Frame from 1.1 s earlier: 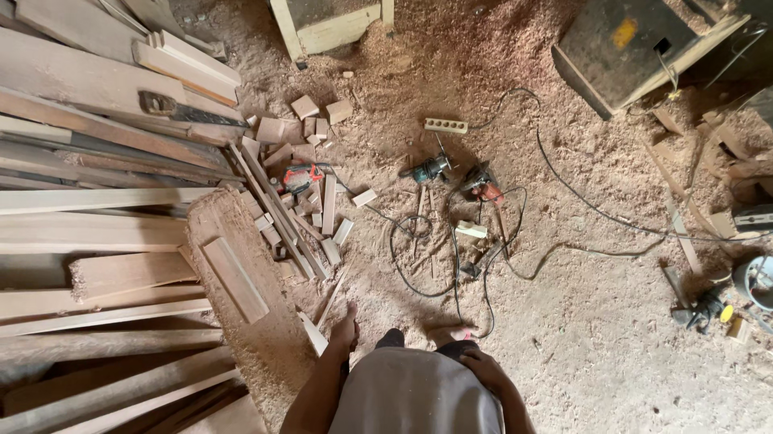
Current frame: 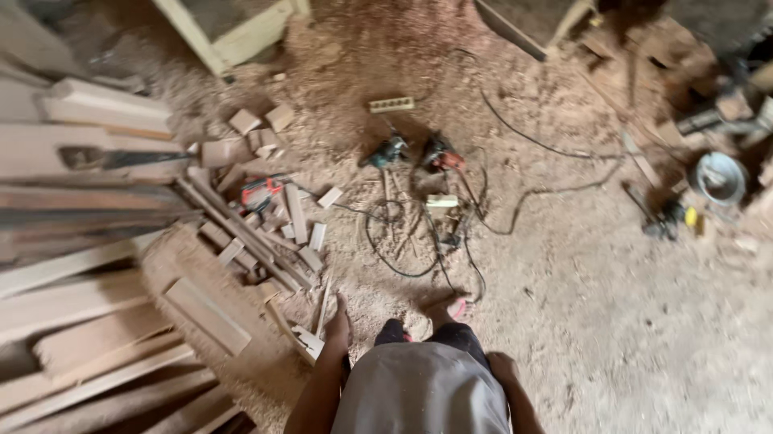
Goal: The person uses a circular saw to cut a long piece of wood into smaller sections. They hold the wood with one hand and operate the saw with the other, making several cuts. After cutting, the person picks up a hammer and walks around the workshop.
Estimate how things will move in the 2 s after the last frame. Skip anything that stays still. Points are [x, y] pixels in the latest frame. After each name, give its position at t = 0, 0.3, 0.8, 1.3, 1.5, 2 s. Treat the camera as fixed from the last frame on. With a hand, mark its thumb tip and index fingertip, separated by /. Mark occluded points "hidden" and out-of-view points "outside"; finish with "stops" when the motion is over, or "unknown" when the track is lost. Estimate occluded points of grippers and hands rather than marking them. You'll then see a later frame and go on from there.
hammer with wooden handle: [347, 359] [350, 368] [391, 365] [432, 361] [441, 346] [477, 395]
left hand: [339, 296]/[346, 325] [340, 306]/[348, 336] [375, 313]/[376, 341] [459, 307]/[447, 323] [446, 336]/[438, 356] [483, 383]/[473, 404]
right hand: [482, 346]/[478, 347] [499, 345]/[496, 345] [530, 370]/[529, 376] [587, 379]/[584, 378] [604, 367]/[600, 365] [608, 351]/[604, 351]

